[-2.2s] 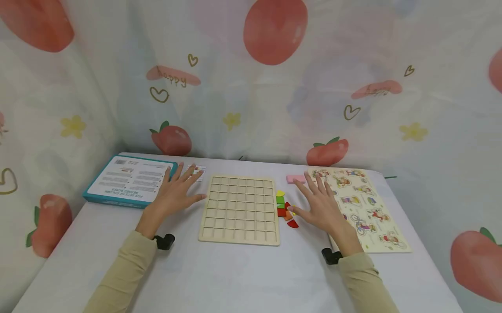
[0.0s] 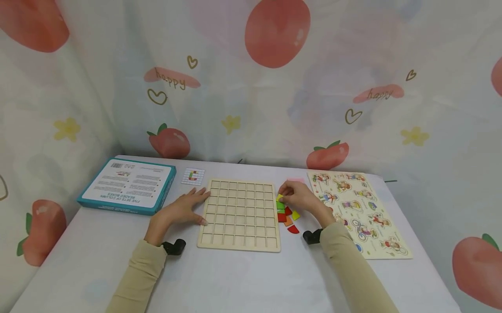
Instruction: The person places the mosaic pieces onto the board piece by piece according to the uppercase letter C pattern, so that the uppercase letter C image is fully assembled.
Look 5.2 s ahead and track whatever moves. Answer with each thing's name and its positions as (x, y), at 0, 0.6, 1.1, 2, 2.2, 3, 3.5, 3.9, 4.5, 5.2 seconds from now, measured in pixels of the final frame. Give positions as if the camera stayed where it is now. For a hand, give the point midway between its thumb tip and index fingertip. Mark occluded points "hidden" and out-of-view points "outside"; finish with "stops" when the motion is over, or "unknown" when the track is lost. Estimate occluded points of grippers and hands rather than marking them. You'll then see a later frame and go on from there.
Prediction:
yellow quarter-circle tile: (280, 197) (274, 192) (264, 192) (250, 194) stops
green square tile: (281, 205) (281, 205) (281, 205) hidden hidden hidden hidden (281, 204) (281, 204) (273, 199)
right hand: (288, 197) (280, 191) (271, 191) (257, 190) (257, 191) (271, 194) (284, 198) (288, 203) (289, 201) (280, 196)

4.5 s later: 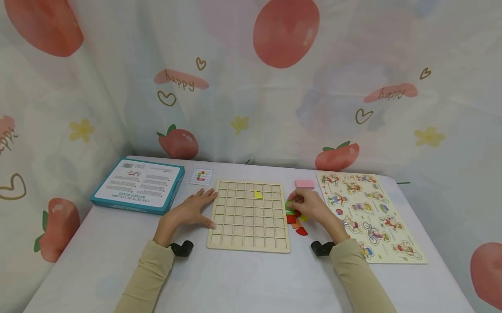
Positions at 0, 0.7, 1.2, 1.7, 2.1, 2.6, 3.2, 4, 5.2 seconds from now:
green square tile: (289, 205) (280, 200) (269, 195) (260, 193) (254, 194) (250, 193) stops
right hand: (297, 203) (288, 197) (279, 194) (270, 192) (264, 193) (260, 193) (261, 194) (280, 196) (271, 194)

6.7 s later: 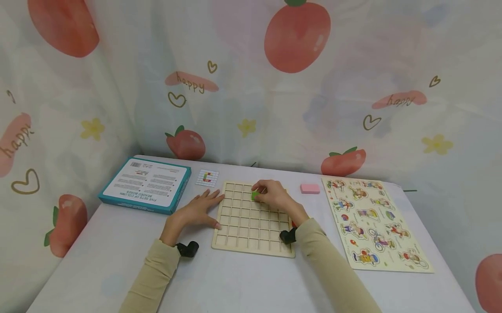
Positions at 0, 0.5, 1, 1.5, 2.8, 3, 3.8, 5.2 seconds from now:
green square tile: (256, 196) (266, 196) (290, 203) (296, 209) hidden hidden hidden hidden
red square tile: (296, 223) (296, 223) (296, 223) (296, 223) (295, 215) (291, 209) (270, 198) (255, 197)
right hand: (262, 194) (274, 193) (300, 200) (307, 206) (303, 211) (299, 206) (281, 195) (266, 196)

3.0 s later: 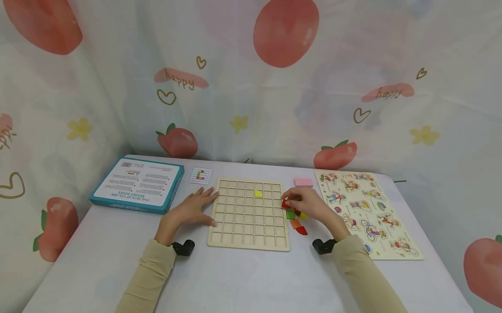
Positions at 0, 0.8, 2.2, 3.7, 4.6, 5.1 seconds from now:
red square tile: (285, 204) (264, 194) (249, 193) stops
right hand: (293, 201) (275, 191) (260, 192) (304, 204) (311, 215) (311, 209)

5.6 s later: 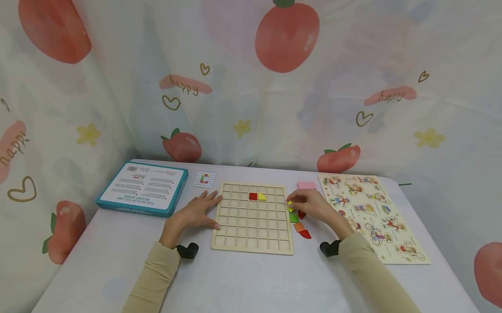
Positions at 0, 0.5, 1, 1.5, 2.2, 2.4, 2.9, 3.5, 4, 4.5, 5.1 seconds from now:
yellow quarter-circle tile: (291, 206) (272, 202) (258, 197) (249, 195) (245, 196) stops
right hand: (297, 204) (280, 199) (267, 195) (258, 193) (253, 193) (254, 194) (259, 192) (279, 197) (293, 200) (302, 204) (302, 203)

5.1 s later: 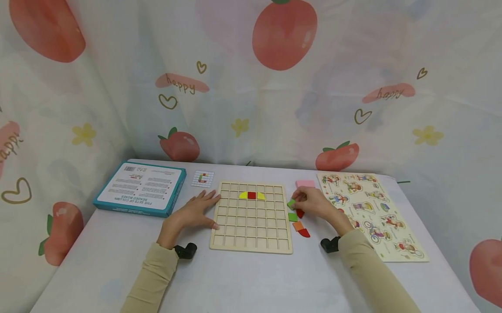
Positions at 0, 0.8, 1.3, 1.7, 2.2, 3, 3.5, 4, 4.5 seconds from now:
green square tile: (292, 204) (281, 198) (268, 196) (257, 197) (248, 200) (242, 202) stops
right hand: (301, 202) (290, 194) (277, 193) (268, 193) (260, 198) (253, 203) (261, 202) (281, 204) (298, 210)

